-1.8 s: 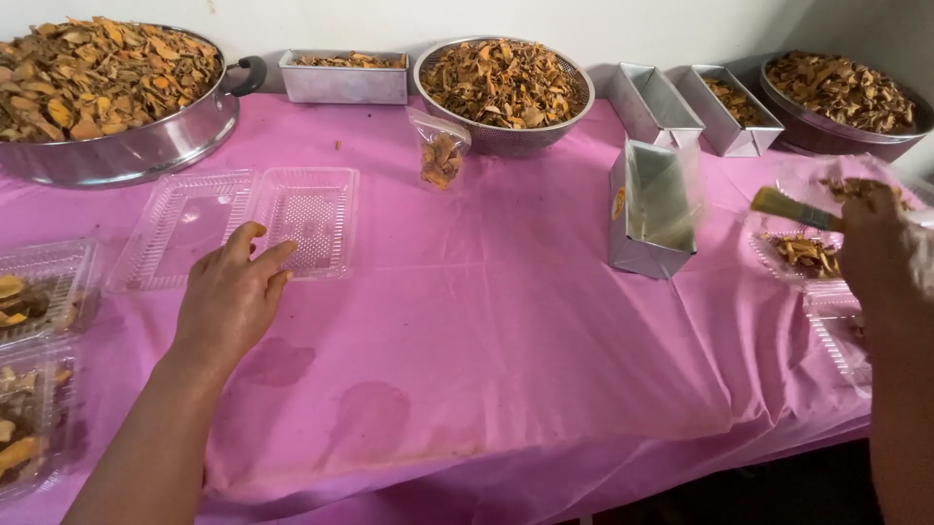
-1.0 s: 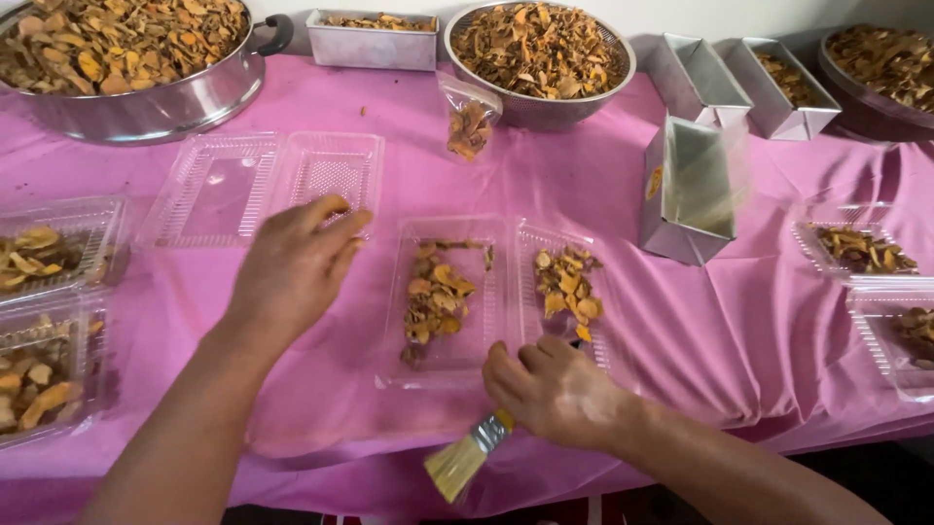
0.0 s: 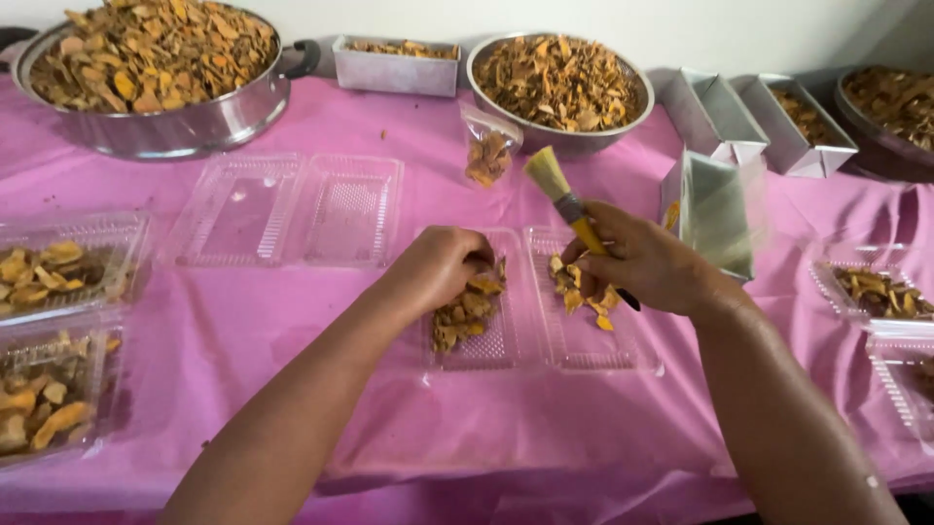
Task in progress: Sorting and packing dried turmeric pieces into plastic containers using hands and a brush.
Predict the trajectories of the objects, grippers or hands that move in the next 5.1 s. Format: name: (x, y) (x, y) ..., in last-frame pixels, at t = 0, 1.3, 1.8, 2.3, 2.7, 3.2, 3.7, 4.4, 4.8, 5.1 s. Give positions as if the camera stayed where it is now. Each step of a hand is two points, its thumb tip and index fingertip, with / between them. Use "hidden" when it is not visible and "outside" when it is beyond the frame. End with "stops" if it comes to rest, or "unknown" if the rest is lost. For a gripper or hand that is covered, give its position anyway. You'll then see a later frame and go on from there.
yellow-handled paintbrush: (582, 227) (594, 231) (592, 239) (551, 261) (513, 250) (513, 243) (502, 239) (522, 259) (511, 276) (569, 293)
left hand: (481, 265)/(490, 263) (495, 261)/(501, 256) (463, 272)/(479, 268) (414, 257)/(431, 229) (423, 255)/(429, 232) (425, 251)/(434, 232) (423, 225)/(425, 238) (436, 268)/(439, 244) (429, 259)/(430, 239) (418, 258)/(430, 232)
right hand: (584, 266)/(567, 204) (611, 215)/(579, 212) (575, 229)/(566, 223) (527, 267)/(527, 246) (497, 259)/(500, 258) (493, 253)/(494, 252) (494, 247)/(490, 234) (499, 271)/(502, 264) (494, 287)/(489, 275) (553, 308)/(547, 312)

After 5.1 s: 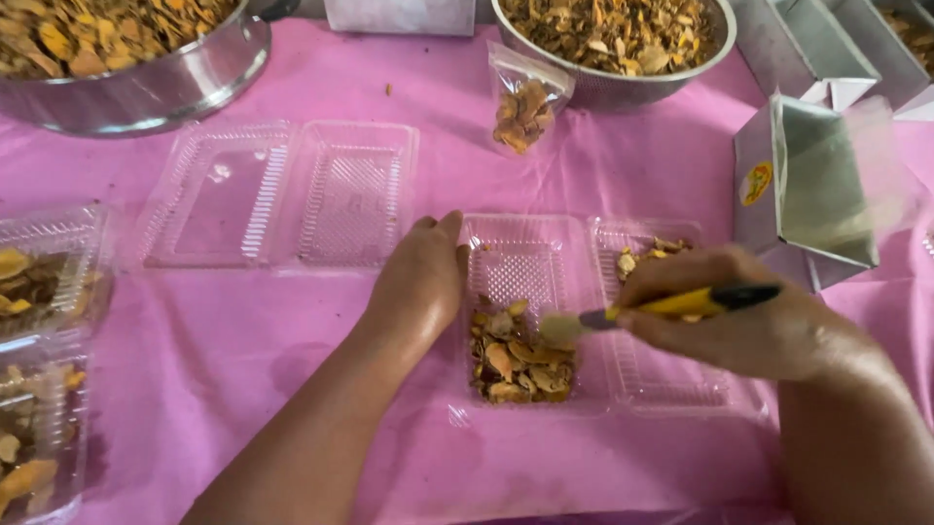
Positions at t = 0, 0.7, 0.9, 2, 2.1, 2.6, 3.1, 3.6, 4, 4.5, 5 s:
yellow-handled paintbrush: (654, 309) (650, 256) (627, 262) (684, 229) (689, 240) (644, 264) (667, 247) (704, 198) (675, 204) (677, 207) (670, 218)
clear clamshell container with turmeric pieces: (594, 315) (608, 292) stops
dried turmeric slice: hidden hidden hidden (529, 271) (528, 268) (514, 270) (540, 243) (534, 235) (532, 244) (530, 254) (530, 254)
left hand: (445, 255)/(457, 218) (543, 365)/(525, 367) (546, 382)/(546, 363) (520, 290)/(518, 212) (518, 282)/(521, 214) (530, 277)/(520, 213) (538, 254)/(532, 195) (522, 253)/(525, 205) (538, 215)/(551, 181) (516, 311)/(525, 309) (510, 284)/(516, 281)
right hand: (632, 329)/(622, 332) (615, 261)/(619, 272) (605, 274)/(601, 261) (652, 223)/(643, 231) (659, 235)/(645, 237) (606, 256)/(603, 244) (641, 242)/(633, 243) (684, 181)/(676, 197) (649, 192)/(644, 198) (635, 195)/(632, 201) (638, 204)/(633, 214)

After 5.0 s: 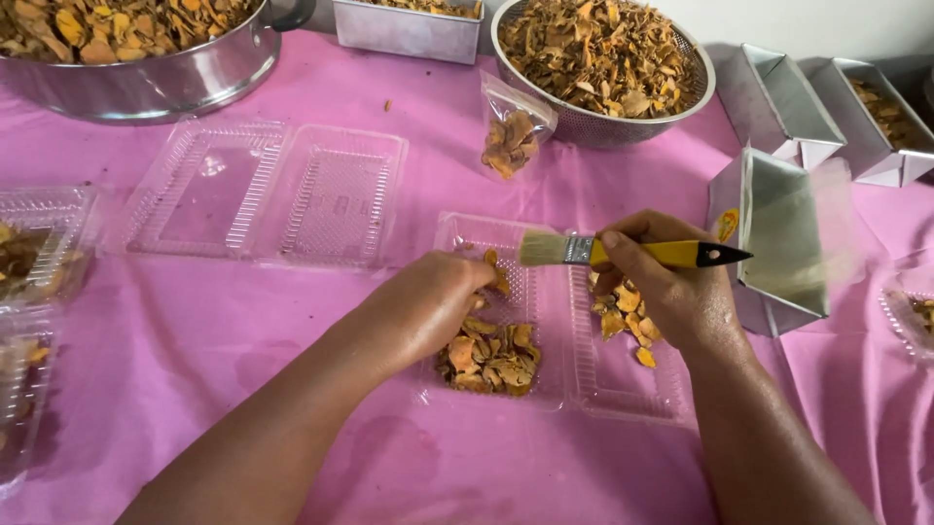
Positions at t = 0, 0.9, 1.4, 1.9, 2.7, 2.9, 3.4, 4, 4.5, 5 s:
yellow-handled paintbrush: (628, 252) (627, 260) (630, 252) (609, 261) (615, 266) (619, 267) (619, 266) (615, 268) (629, 268) (610, 318)
left hand: (474, 301)/(481, 299) (472, 323)/(478, 312) (486, 287)/(501, 261) (482, 263)/(484, 222) (493, 286)/(503, 272) (497, 306)/(518, 272) (469, 327)/(483, 315) (438, 343)/(450, 343) (437, 328)/(446, 343) (461, 291)/(479, 289)
right hand: (599, 236)/(594, 245) (591, 242)/(583, 246) (587, 245)/(579, 248) (575, 251)/(571, 253) (583, 253)/(584, 243) (583, 248)/(585, 242) (585, 247)/(584, 244) (577, 252)/(579, 247) (594, 249)/(595, 238) (578, 309)/(568, 312)

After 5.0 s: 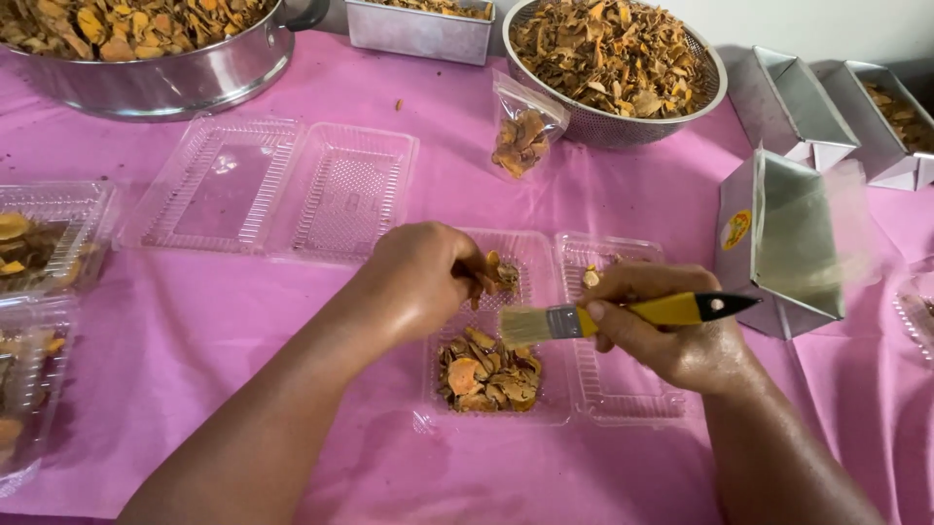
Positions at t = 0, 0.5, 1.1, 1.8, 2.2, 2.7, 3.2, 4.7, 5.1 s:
yellow-handled paintbrush: (625, 316) (629, 324) (605, 334) (661, 280) (652, 285) (647, 297) (662, 268) (638, 281) (643, 263)
left hand: (474, 289)/(491, 287) (475, 271)/(488, 269) (494, 279)/(500, 274) (495, 297)/(504, 312) (469, 345)/(487, 367) (496, 284)/(521, 277) (505, 264)/(513, 260) (484, 270)/(494, 268) (485, 256)/(473, 252)
right hand: (592, 308)/(582, 310) (600, 314)/(588, 311) (568, 322)/(569, 327) (628, 262)/(626, 270) (619, 267)/(617, 273) (616, 286)/(606, 274) (631, 253)/(625, 263) (609, 274)/(602, 263) (612, 246)/(606, 253)

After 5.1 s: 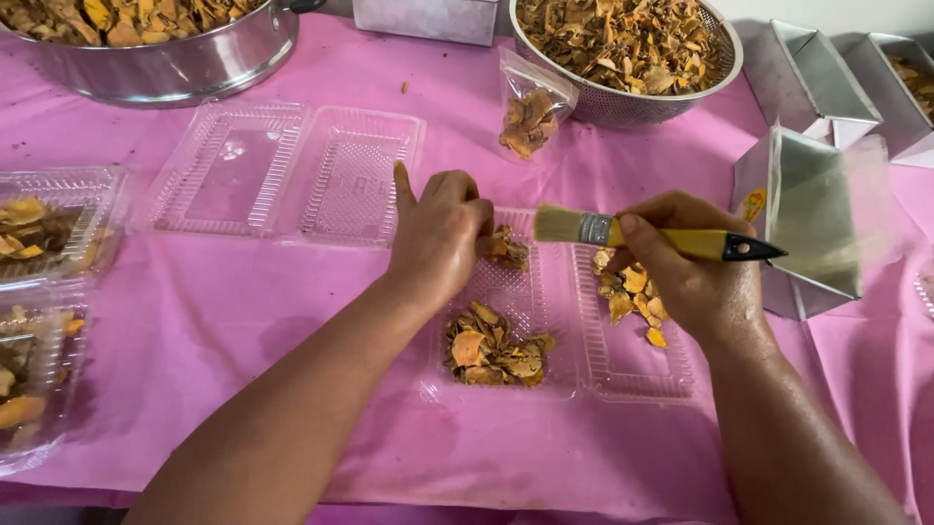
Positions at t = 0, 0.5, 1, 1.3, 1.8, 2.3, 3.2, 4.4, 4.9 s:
yellow-handled paintbrush: (654, 238) (658, 239) (656, 240) (656, 240) (686, 227) (646, 240) (639, 242) (674, 229) (622, 271)
left hand: (493, 235)/(481, 232) (529, 342)/(538, 337) (491, 359)/(510, 375) (520, 365)/(512, 369) (503, 254)/(518, 222) (516, 240)/(513, 197) (496, 226)/(513, 205) (518, 252)/(532, 247) (509, 228)/(515, 214)
right hand: (622, 221)/(616, 229) (628, 221)/(618, 228) (623, 223)/(618, 229) (622, 223)/(617, 229) (673, 207)/(662, 211) (606, 228)/(600, 221) (615, 225)/(608, 242) (654, 205)/(649, 221) (587, 257)/(589, 244)

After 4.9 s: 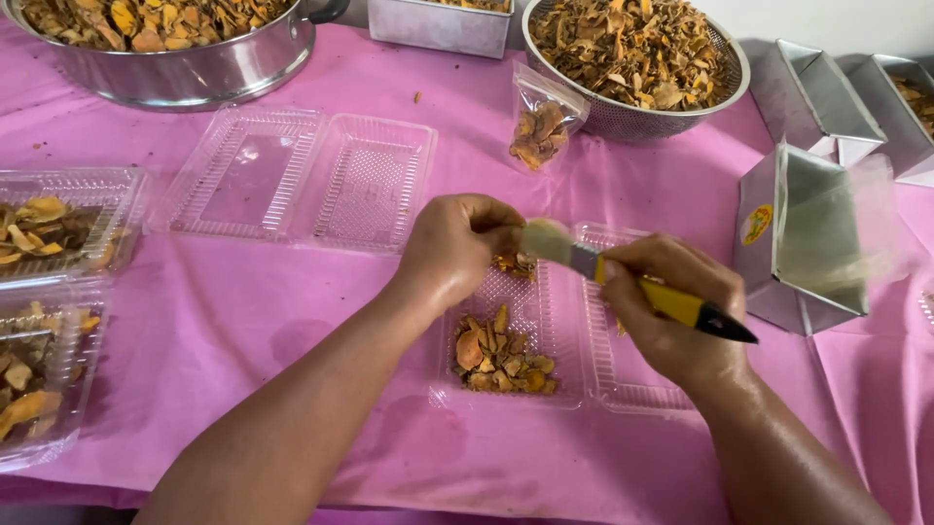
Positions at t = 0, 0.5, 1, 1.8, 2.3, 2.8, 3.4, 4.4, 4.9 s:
yellow-handled paintbrush: (633, 283) (682, 252) (676, 258) (703, 255) (661, 267) (680, 251) (673, 257) (683, 256) (690, 261)
left hand: (521, 239)/(527, 225) (531, 237)/(534, 245) (526, 353)/(503, 378) (539, 298)/(552, 284) (530, 232)/(531, 209) (497, 248)/(533, 217) (448, 359)/(474, 382) (524, 377)/(493, 368) (519, 273)/(534, 280)
right hand: (598, 269)/(601, 257) (660, 224)/(652, 234) (650, 234)/(642, 239) (683, 226)/(670, 235) (636, 252)/(627, 252) (651, 228)/(640, 239) (643, 237)/(634, 249) (652, 234)/(643, 244) (666, 240)/(658, 245)

